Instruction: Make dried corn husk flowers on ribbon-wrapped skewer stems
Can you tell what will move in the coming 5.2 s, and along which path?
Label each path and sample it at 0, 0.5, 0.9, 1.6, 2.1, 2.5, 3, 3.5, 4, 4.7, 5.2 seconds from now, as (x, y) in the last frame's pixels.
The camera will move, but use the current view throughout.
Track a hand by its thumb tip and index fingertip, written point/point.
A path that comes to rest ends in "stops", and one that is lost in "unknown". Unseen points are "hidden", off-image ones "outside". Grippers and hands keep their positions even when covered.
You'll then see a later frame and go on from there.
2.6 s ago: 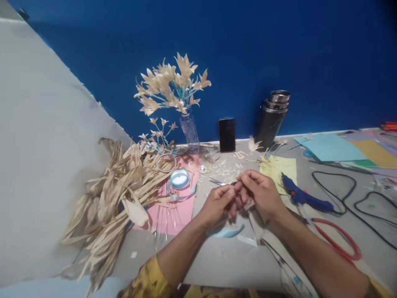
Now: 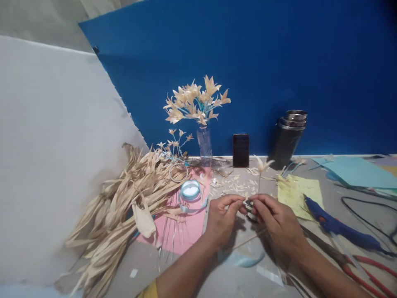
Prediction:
corn husk flower on a skewer stem: (259, 184) (251, 187) (252, 189) (209, 185) (242, 193) (253, 187) (272, 178) (265, 185) (264, 189) (257, 197) (262, 191)
light blue ribbon strip: (243, 261) (243, 261) (243, 261) (241, 260) (255, 226) (255, 211) (252, 209) (254, 205) (234, 212) (254, 209) (289, 198)
left hand: (243, 199)/(246, 202) (245, 205)/(245, 206) (254, 211)/(248, 208) (212, 178)/(217, 188) (258, 214)/(257, 221) (255, 206)/(247, 215) (226, 190)/(225, 206) (255, 211)/(256, 211) (240, 203)/(243, 204) (263, 214)/(259, 223) (278, 202)/(282, 211)
right hand: (254, 200)/(249, 204) (249, 204)/(247, 210) (250, 204)/(255, 218) (268, 261)/(267, 262) (262, 223)/(269, 227) (261, 196)/(263, 214) (268, 193)/(278, 207) (258, 197)/(259, 207) (250, 207)/(249, 204) (256, 196)/(259, 211) (355, 233)/(326, 215)

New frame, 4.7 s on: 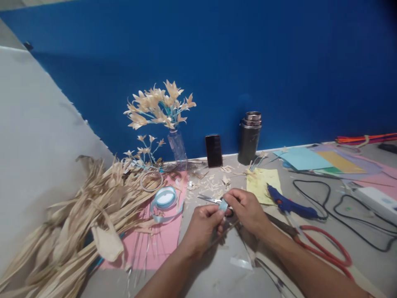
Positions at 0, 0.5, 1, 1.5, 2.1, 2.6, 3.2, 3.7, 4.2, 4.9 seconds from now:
corn husk flower on a skewer stem: (226, 195) (232, 189) (233, 191) (231, 185) (231, 186) (231, 186) (231, 185) (210, 182) (191, 193) (231, 198)
light blue ribbon strip: (223, 206) (253, 191) (260, 200) (255, 196) (257, 198) (255, 199) (252, 195) (226, 186) (198, 201) (227, 217)
blue hot glue gun: (286, 204) (288, 203) (318, 183) (293, 193) (284, 196) (281, 199) (299, 190) (283, 195) (286, 199) (292, 205)
left hand: (230, 210)/(229, 219) (246, 196)/(250, 203) (252, 201)/(253, 207) (248, 199)/(247, 204) (249, 201)/(249, 199) (247, 200)/(246, 197) (251, 197)/(250, 200) (226, 186)/(222, 195) (208, 196)/(199, 197) (229, 206)/(227, 205)
right hand: (225, 194)/(229, 208) (303, 211)/(284, 200) (314, 184)/(308, 188) (292, 197)/(287, 204) (285, 205)/(281, 207) (288, 207)/(289, 216) (298, 197)/(295, 200) (290, 202)/(287, 201) (280, 198)/(278, 201) (235, 199)/(236, 204)

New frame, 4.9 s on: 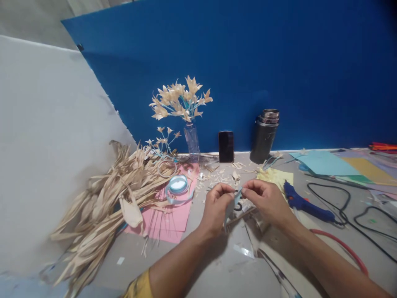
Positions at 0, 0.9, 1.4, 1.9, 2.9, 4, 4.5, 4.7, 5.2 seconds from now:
corn husk flower on a skewer stem: (238, 189) (227, 193) (223, 192) (219, 187) (220, 187) (221, 188) (224, 188) stops
light blue ribbon strip: (233, 204) (223, 204) (222, 202) (220, 196) (224, 203) (226, 196) stops
left hand: (236, 195)/(234, 195) (223, 185)/(219, 188) (222, 185)/(217, 188) (216, 182)/(213, 184) (220, 182)/(214, 185) (221, 182)/(217, 187) (227, 186)/(222, 188) stops
right hand: (242, 190)/(242, 195) (238, 192)/(247, 203) (236, 198)/(240, 203) (227, 203)/(229, 208) (230, 205)/(231, 211) (224, 201)/(224, 197) (227, 198)/(229, 207) (230, 200)/(231, 207) (229, 196)/(227, 207)

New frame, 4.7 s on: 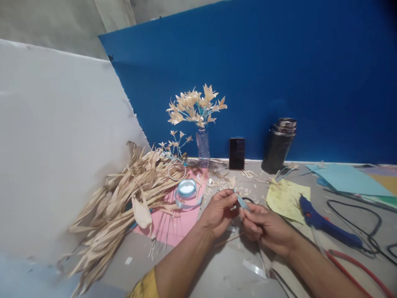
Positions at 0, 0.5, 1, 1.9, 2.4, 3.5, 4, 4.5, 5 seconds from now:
corn husk flower on a skewer stem: (237, 196) (238, 199) (238, 193) (237, 195) (238, 195) (238, 197) (238, 197) (232, 189) (270, 200)
light blue ribbon strip: (242, 203) (241, 204) (239, 213) (237, 215) (236, 218) (234, 216) (238, 216) (237, 210) (278, 223)
blue hot glue gun: (323, 223) (323, 223) (323, 223) (323, 223) (323, 223) (323, 223) (323, 223) (319, 219) (316, 216)
left hand: (240, 196)/(236, 198) (242, 196)/(234, 199) (240, 195)/(231, 198) (243, 196)/(238, 200) (243, 197)/(241, 200) (241, 199)/(236, 197) (241, 199)/(237, 203) (238, 191)/(232, 194) (277, 204)/(270, 203)
right hand: (242, 210)/(243, 218) (242, 205)/(238, 217) (241, 206)/(241, 211) (238, 208)/(244, 215) (240, 207)/(244, 221) (240, 209)/(244, 216) (241, 210)/(245, 216) (301, 211)/(299, 216) (321, 224)/(316, 216)

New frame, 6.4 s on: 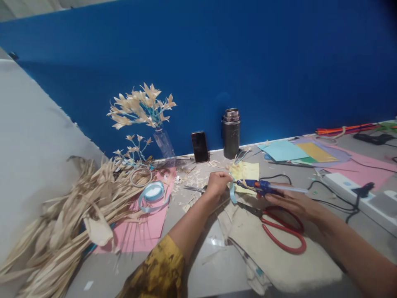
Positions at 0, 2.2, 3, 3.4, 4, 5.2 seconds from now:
corn husk flower on a skewer stem: (232, 178) (229, 178) (202, 172) (192, 180) (193, 182) (200, 191)
light blue ribbon strip: (233, 192) (230, 189) (209, 192) (200, 196) (199, 195) (201, 200)
blue hot glue gun: (262, 187) (261, 186) (269, 195) stops
left hand: (233, 180)/(233, 180) (230, 170)/(229, 171) (206, 174)/(201, 179) (190, 182)/(192, 186) (199, 194)/(198, 197) (204, 201)/(207, 199)
right hand: (264, 198)/(258, 192) (262, 194)/(261, 200) (213, 195)/(218, 197) (199, 197)/(209, 201) (204, 194)/(207, 199) (201, 201)/(208, 209)

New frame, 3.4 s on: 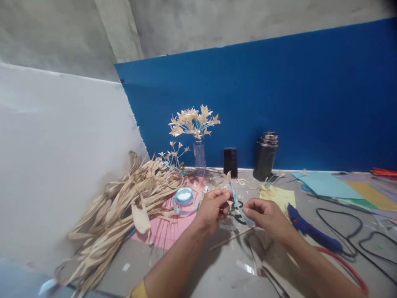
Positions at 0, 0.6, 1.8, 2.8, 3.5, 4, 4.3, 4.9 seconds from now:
corn husk flower on a skewer stem: (233, 191) (230, 194) (236, 204) (234, 215) (237, 201) (252, 210) (255, 208) (255, 204)
light blue ribbon strip: (241, 209) (235, 208) (237, 213) (234, 219) (239, 213) (251, 219) (252, 218) (251, 216)
left hand: (234, 193)/(230, 197) (237, 207)/(234, 209) (241, 215)/(243, 214) (240, 210)/(234, 213) (242, 217)/(237, 223) (255, 225)/(249, 232) (257, 228)/(250, 231) (248, 221)/(245, 227)
right hand: (240, 209)/(248, 216) (240, 208)/(242, 215) (240, 214)/(243, 225) (238, 218)/(239, 228) (241, 205)/(241, 212) (250, 202)/(249, 209) (254, 201)/(251, 208) (249, 201)/(256, 212)

